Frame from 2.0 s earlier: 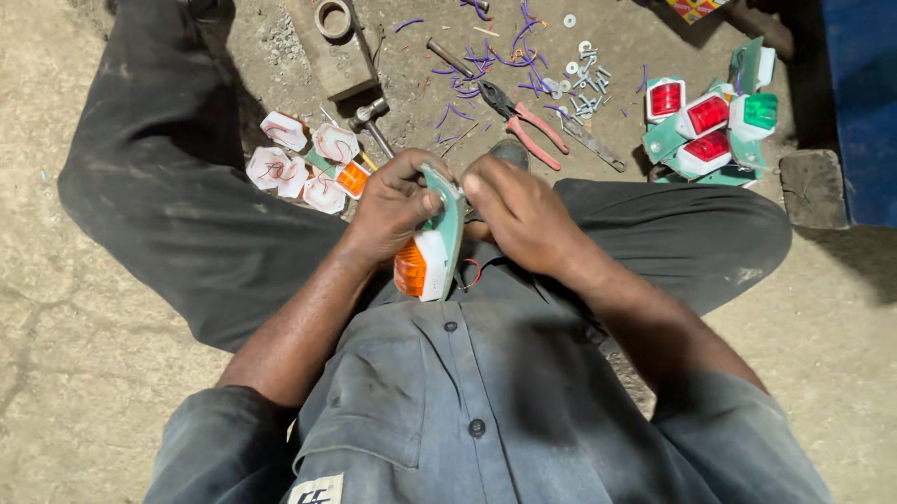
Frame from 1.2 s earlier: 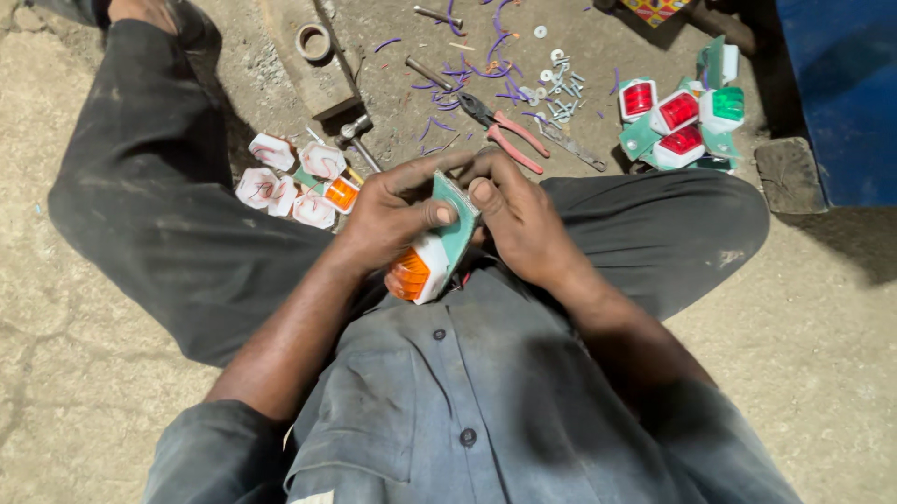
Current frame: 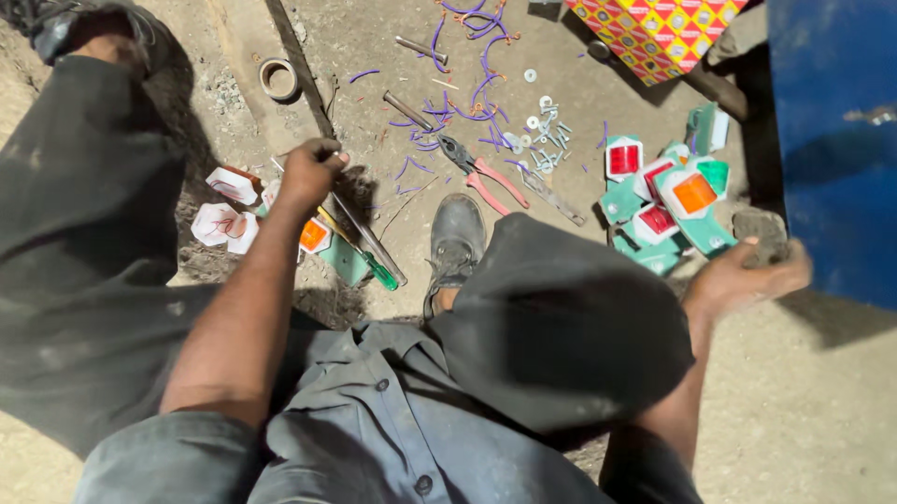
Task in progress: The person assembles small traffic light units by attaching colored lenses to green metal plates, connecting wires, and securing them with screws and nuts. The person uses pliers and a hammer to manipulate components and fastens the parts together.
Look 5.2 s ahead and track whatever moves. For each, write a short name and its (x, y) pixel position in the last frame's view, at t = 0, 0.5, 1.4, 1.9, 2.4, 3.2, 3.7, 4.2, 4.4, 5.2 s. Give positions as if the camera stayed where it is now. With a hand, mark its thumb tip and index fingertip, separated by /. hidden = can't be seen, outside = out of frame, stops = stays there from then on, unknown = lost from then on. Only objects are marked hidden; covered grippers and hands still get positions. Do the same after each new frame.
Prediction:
red lamp on green plate: hidden outside (428, 159) (440, 176) (406, 179) (408, 172) (405, 162) (421, 186) (412, 178) (409, 172)
pink-handled pliers: (478, 172) (478, 172) (478, 172) (478, 172) (473, 163) (444, 164) (434, 160) (421, 160) (440, 157) (433, 152)
left hand: (346, 156)/(340, 148) (342, 203)/(333, 195) (400, 162)/(385, 146) (425, 163)/(421, 157) (397, 148)/(400, 151) (416, 153)/(418, 157) (424, 154)/(428, 162) (407, 157)/(410, 164) (414, 158)/(424, 159) (429, 166)/(432, 170)
right hand: (735, 232)/(769, 227) (538, 7)/(528, 28) (460, 193)/(458, 159) (460, 196)/(462, 183) (482, 200)/(476, 191) (470, 220)/(454, 204) (468, 208)/(466, 195) (465, 217)/(442, 219) (474, 219)/(456, 220) (479, 204)/(472, 188)

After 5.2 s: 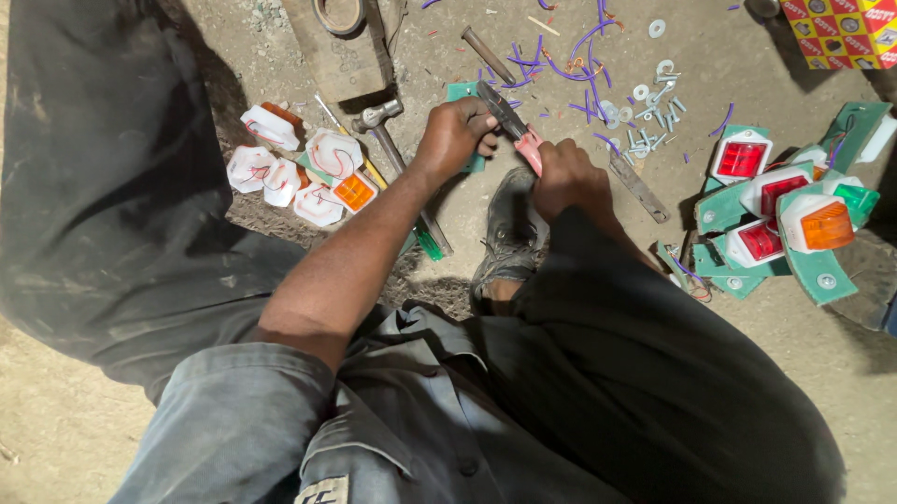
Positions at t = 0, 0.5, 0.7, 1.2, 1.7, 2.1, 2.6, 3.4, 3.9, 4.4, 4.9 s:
red lamp on green plate: (469, 122) (480, 134) (490, 137) (476, 123) (489, 105) (484, 98) (496, 101) (493, 84) (485, 91) stops
pink-handled pliers: (524, 140) (522, 147) (531, 144) (604, 172) stops
short purple wire: hidden hidden hidden hidden hidden (515, 97) (528, 99) (517, 114) (489, 151) (491, 150) (498, 138)
left hand: (495, 119)/(497, 123) (491, 99)/(490, 112) (482, 93)/(484, 106) (481, 102)/(489, 105) (509, 85)/(511, 77) (502, 91)/(498, 88) (508, 81)/(507, 78) (496, 110)/(497, 99) (492, 138)/(493, 140) (501, 136)/(504, 130) (497, 131)/(500, 131)
right hand: (545, 174)/(541, 154) (528, 184)/(524, 175) (536, 187)/(522, 178) (581, 113)/(579, 108) (592, 81)/(593, 77) (521, 100)/(513, 101) (532, 101)/(526, 105) (524, 115)/(524, 107) (511, 140)/(503, 137) (507, 135)/(502, 136) (510, 124)/(503, 136)

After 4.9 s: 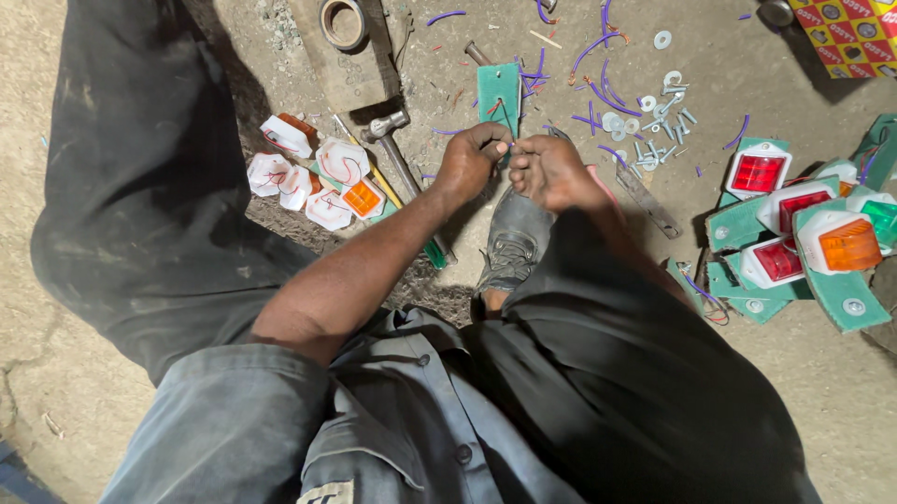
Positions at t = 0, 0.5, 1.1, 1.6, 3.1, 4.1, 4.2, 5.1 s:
red lamp on green plate: (499, 102) (499, 104) (500, 103) (513, 109) (513, 113) (508, 121) stops
black tape roll: (343, 22) (343, 22) (343, 22) (343, 22) (343, 22) (384, 45) (429, 91) hidden
short purple wire: (510, 151) (514, 147) (514, 147) (514, 147) (521, 160) (539, 189) (536, 185) (517, 192)
left hand: (508, 145)/(512, 144) (507, 143)/(509, 139) (510, 139)/(513, 142) (507, 143)/(513, 143) (519, 164)/(509, 157) (411, 65)/(361, 3) (453, 132)/(414, 53) outside
right hand: (522, 138)/(515, 150) (516, 148)/(517, 147) (517, 151)/(521, 147) (519, 155)/(523, 147) (527, 146)/(522, 146) (533, 152)/(524, 146) (529, 159)/(523, 149) (519, 171)/(513, 169)

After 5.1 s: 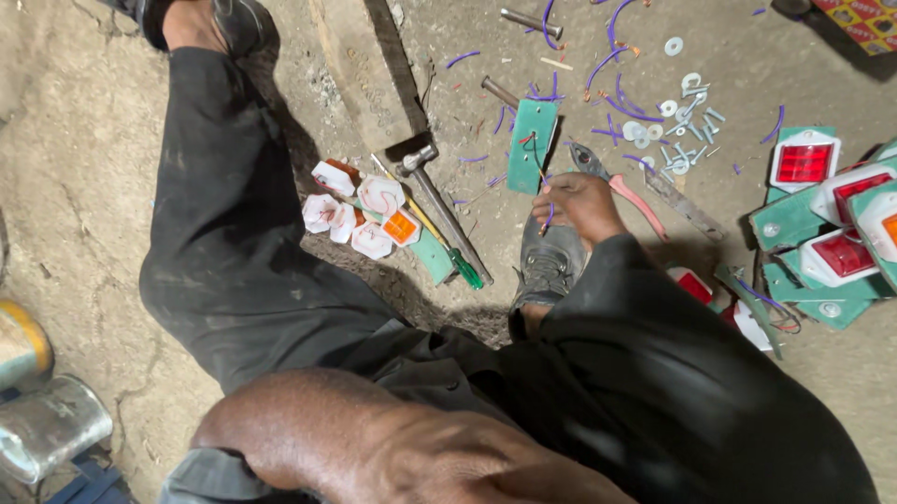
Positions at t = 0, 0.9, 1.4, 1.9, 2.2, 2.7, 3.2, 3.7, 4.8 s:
black tape roll: hidden (515, 190) (520, 196) (524, 190) (528, 191) (556, 162) (557, 164) (562, 158) (551, 173)
short purple wire: (549, 211) (552, 211) (550, 205) (556, 210) (550, 187) (559, 198) (569, 209) hidden hidden
left hand: outside/(615, 503) (518, 193)/(516, 191) (527, 201)/(529, 195) (525, 204)/(527, 188) (529, 195)/(519, 191) (555, 175)/(558, 178) (548, 167)/(550, 180) (546, 161)/(549, 169) (553, 157)/(548, 171)
right hand: (549, 191)/(544, 190) (547, 192)/(542, 185) (544, 190)/(542, 185) (546, 191)/(542, 192) (550, 184)/(545, 192) (557, 186)/(546, 192) (553, 183)/(549, 194) (559, 182)/(563, 181) (547, 185)/(548, 183)

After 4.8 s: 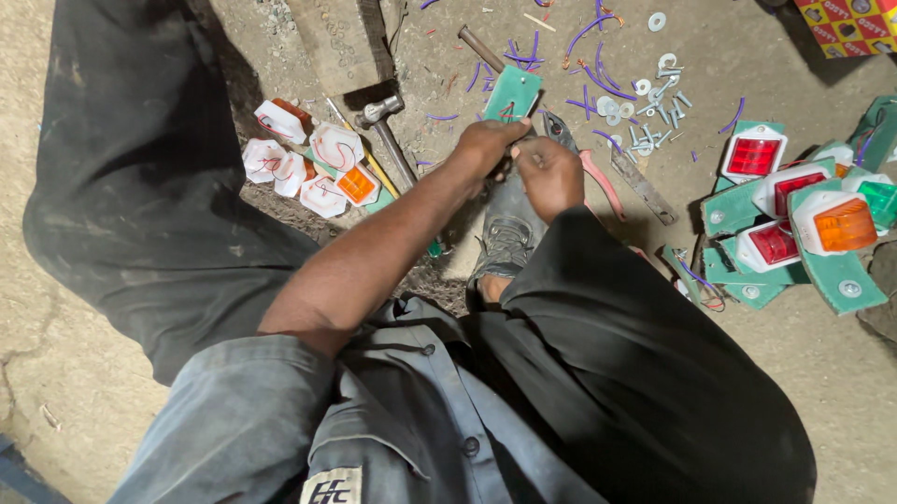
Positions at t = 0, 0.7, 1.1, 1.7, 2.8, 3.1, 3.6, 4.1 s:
red lamp on green plate: (512, 99) (504, 93) (502, 100) (504, 108) (500, 123) (506, 116) (503, 110) (499, 95)
black tape roll: (520, 140) (520, 125) (505, 149) (504, 159) (489, 172) (477, 157) (486, 149) (472, 103)
short purple wire: hidden hidden hidden hidden (503, 200) (493, 193) (511, 192) (514, 169)
left hand: (523, 123)/(517, 138) (516, 127)/(518, 129) (516, 132)/(509, 149) (519, 129)/(518, 151) (499, 176)/(485, 185) (491, 169)/(482, 156) (503, 166)/(490, 156) (485, 125)/(473, 81)
right hand: (516, 153)/(517, 151) (519, 154)/(524, 155) (521, 149)/(522, 155) (511, 157)/(508, 158) (505, 153)/(505, 157) (498, 151)/(492, 155) (495, 142)/(498, 148) (509, 128)/(500, 130)

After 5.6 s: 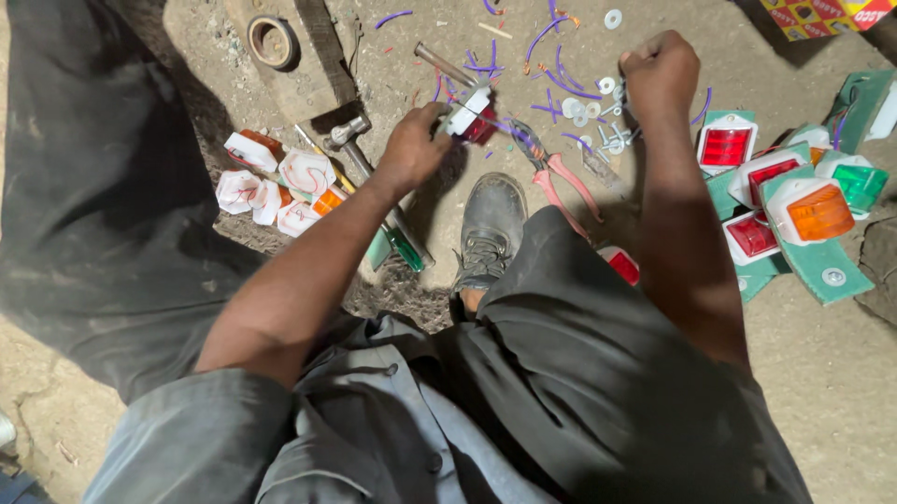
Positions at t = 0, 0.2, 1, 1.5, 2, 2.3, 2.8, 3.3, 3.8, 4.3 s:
red lamp on green plate: (469, 115) (478, 138) (470, 136) (450, 129) (450, 129) (450, 129) (450, 129) (450, 129) (457, 132) (461, 129)
short purple wire: (498, 126) (453, 122) (440, 141) (431, 153) (431, 153) (431, 153) (432, 153) (433, 153) (434, 152) (445, 151)
small steel screw: hidden hidden hidden (612, 139) (595, 135) (524, 138) (500, 133) (497, 156) (453, 144) (421, 136)
flat metal washer: hidden hidden (643, 122) (603, 134) (561, 147) (534, 155) (521, 148) (500, 151) hidden hidden
left hand: (448, 136)/(444, 105) (452, 139)/(462, 124) (465, 119)/(467, 108) (506, 167)/(507, 157) (508, 175)/(510, 158) (520, 156)/(521, 136) (498, 144)/(494, 130) (500, 165)/(484, 172) (484, 184)/(472, 164) (427, 138)/(429, 129)
right hand: (626, 51)/(643, 54) (627, 38)/(631, 28) (615, 122)/(629, 122) (600, 134)/(608, 133) (602, 126)/(600, 138) (548, 136)/(534, 136) (528, 153)/(520, 129) (507, 165)/(505, 133) (492, 190)/(503, 132) (478, 163)/(487, 110)

